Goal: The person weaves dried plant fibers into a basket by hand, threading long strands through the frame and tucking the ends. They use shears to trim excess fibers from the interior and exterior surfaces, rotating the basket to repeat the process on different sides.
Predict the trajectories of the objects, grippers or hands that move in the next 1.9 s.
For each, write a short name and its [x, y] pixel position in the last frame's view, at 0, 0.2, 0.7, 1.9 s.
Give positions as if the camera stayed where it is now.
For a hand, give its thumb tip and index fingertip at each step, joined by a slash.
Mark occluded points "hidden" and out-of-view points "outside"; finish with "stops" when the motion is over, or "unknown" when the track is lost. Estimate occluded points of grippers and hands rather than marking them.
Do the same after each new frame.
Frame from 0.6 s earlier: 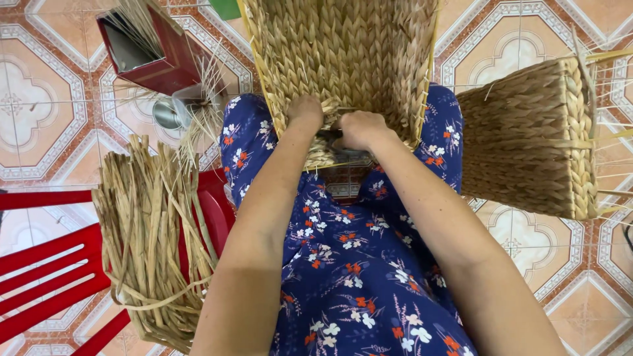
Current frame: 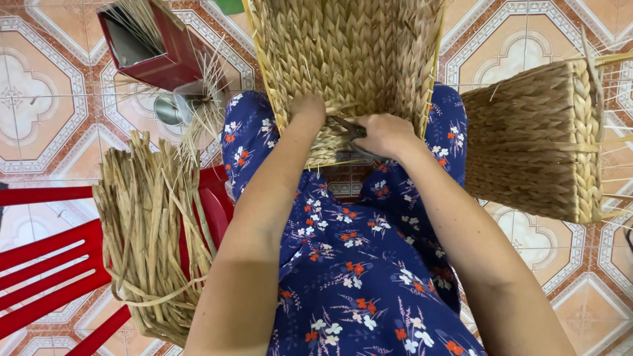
dark metal shears: [354, 133] [353, 141] [360, 137] [448, 146]
left hand: [315, 108]/[311, 103] [312, 122]/[310, 114] [312, 120]/[311, 111] [325, 98]/[325, 79]
right hand: [356, 145]/[356, 127] [356, 152]/[357, 130] [365, 149]/[366, 129] [436, 168]/[453, 132]

